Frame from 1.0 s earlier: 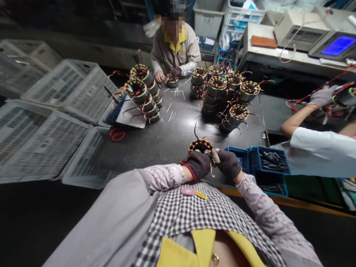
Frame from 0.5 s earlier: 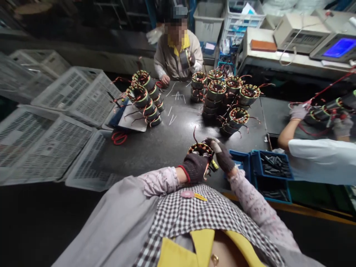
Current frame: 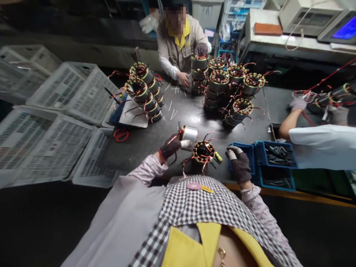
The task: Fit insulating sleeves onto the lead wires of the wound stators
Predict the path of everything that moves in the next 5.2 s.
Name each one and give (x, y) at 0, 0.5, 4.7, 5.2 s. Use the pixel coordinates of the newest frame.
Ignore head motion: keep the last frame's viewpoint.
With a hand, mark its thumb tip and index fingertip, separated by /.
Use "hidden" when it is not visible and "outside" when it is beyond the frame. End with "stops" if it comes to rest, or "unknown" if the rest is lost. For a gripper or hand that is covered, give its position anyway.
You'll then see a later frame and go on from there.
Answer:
wound stator with lead wires: (188, 137) (173, 145) (167, 144) (167, 144)
left hand: (193, 144)/(193, 140) (175, 149)/(176, 142) (190, 155)/(195, 147) (201, 164)/(203, 161)
right hand: (228, 150)/(225, 148) (206, 149)/(205, 145) (207, 153)/(206, 153) (208, 155)/(208, 156)

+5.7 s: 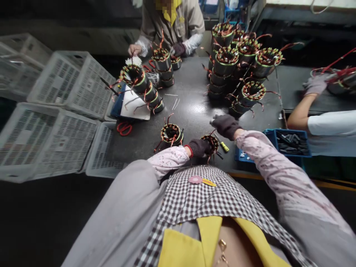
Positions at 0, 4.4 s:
right hand: (213, 128)/(213, 129) (208, 144)/(207, 143)

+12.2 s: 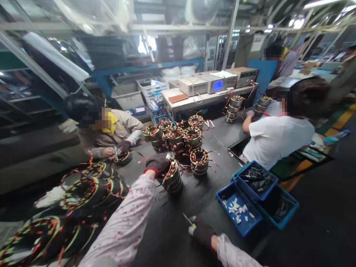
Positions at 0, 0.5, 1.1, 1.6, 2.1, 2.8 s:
stack of wound stators: (170, 177) (189, 234) (193, 248) (197, 243) (194, 240) (194, 244)
yellow-handled metal pick: hidden hidden (233, 246) (221, 236) (219, 233) (215, 230)
left hand: (168, 155)/(167, 162) (189, 209)/(188, 204) outside/(169, 266) outside/(191, 238) (206, 261)/(191, 255) (207, 261)/(193, 255)

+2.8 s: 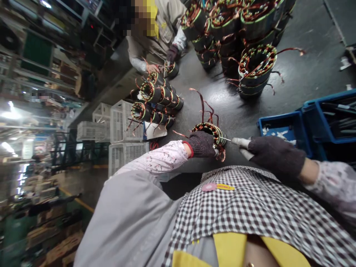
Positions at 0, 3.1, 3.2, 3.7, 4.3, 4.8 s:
yellow-handled metal pick: (231, 141) (238, 134) (236, 138) (234, 137) (232, 138) (231, 142)
right hand: (240, 152)/(235, 147) (241, 144)/(234, 136) (239, 144)/(233, 136) (238, 143)/(230, 135) (239, 146)/(232, 139) (240, 153)/(239, 151)

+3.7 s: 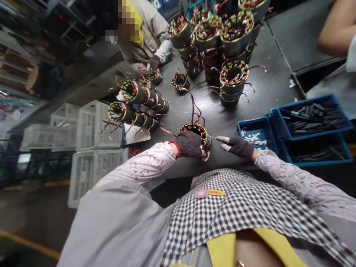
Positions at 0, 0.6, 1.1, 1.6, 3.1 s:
yellow-handled metal pick: (218, 139) (217, 140) (215, 143) (212, 143) (211, 144)
left hand: (201, 152)/(195, 146) (199, 153)/(193, 147) (200, 153)/(191, 147) (199, 152)/(191, 148) (197, 150)/(187, 144)
right hand: (222, 144)/(214, 137) (223, 147)/(217, 141) (224, 153)/(223, 152) (212, 146)/(206, 143) (210, 148)/(207, 145)

